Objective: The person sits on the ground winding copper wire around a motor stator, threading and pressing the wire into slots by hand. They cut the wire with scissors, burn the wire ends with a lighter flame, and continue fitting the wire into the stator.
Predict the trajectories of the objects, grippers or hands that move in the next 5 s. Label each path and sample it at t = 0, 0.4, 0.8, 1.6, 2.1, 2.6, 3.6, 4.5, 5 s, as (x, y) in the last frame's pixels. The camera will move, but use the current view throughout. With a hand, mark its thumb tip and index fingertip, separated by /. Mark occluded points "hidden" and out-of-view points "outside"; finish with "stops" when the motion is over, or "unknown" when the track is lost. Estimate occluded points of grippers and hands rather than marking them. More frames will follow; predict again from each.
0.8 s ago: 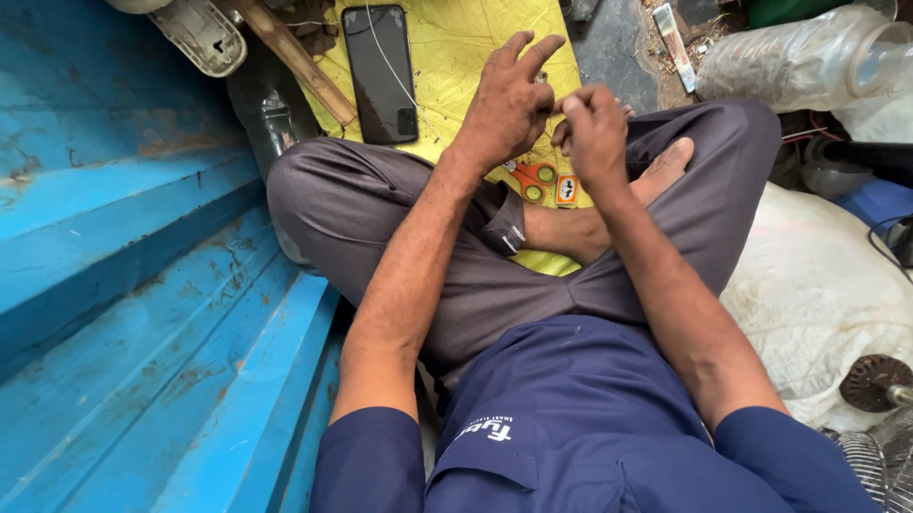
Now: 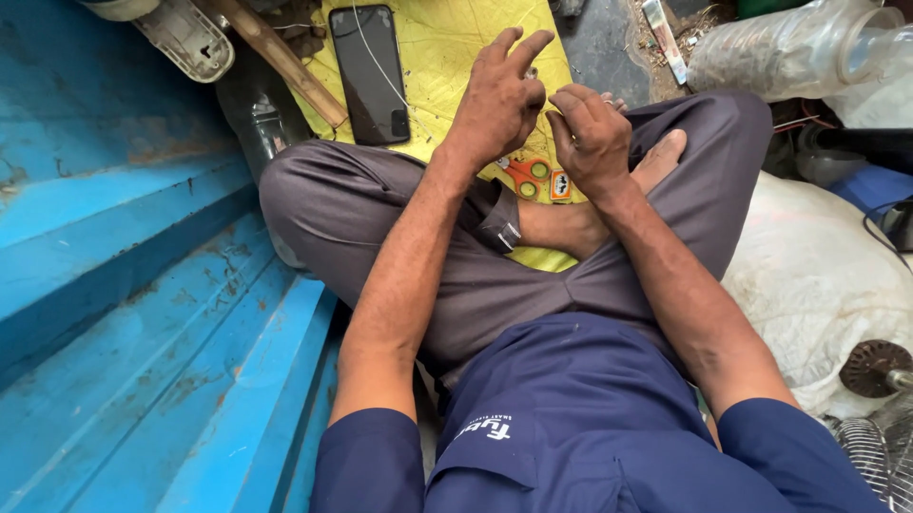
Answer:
thin copper wire lead: (549, 100) (545, 103) (547, 101) (548, 109) (551, 97) (558, 99) (544, 114) (553, 99) (546, 129)
left hand: (531, 103)/(534, 104) (532, 104)/(534, 103) (532, 104)/(534, 105) (532, 105)/(539, 105) (532, 99)/(533, 106) (533, 98)/(529, 106) (531, 106)/(532, 106) (535, 101)/(534, 105) (500, 72)/(494, 51)
right hand: (550, 117)/(555, 94) (556, 107)/(557, 108) (556, 124)/(557, 95) (549, 125)/(557, 98) (558, 120)/(567, 100) (588, 88)/(593, 101) (551, 116)/(549, 111) (585, 88)/(560, 89) (555, 149)/(552, 153)

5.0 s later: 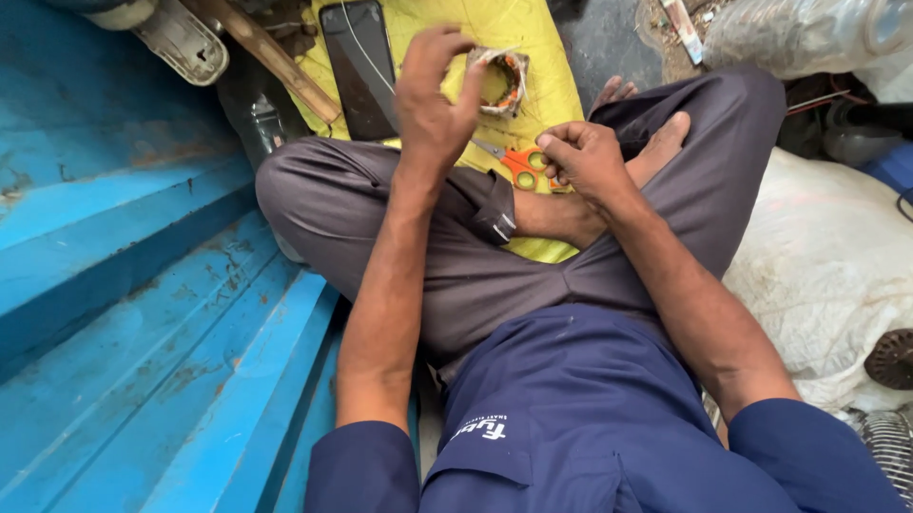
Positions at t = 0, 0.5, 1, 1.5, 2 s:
thin copper wire lead: (534, 125) (532, 119) (526, 107) (523, 109) (531, 110)
left hand: (478, 71)/(471, 51) (531, 129)/(521, 129) (523, 109)/(516, 108) (522, 112)/(508, 115) (517, 112)/(508, 119)
right hand: (543, 144)/(541, 149) (544, 124)/(549, 108) (537, 106)/(539, 105) (527, 117)/(537, 97) (545, 106)/(539, 120)

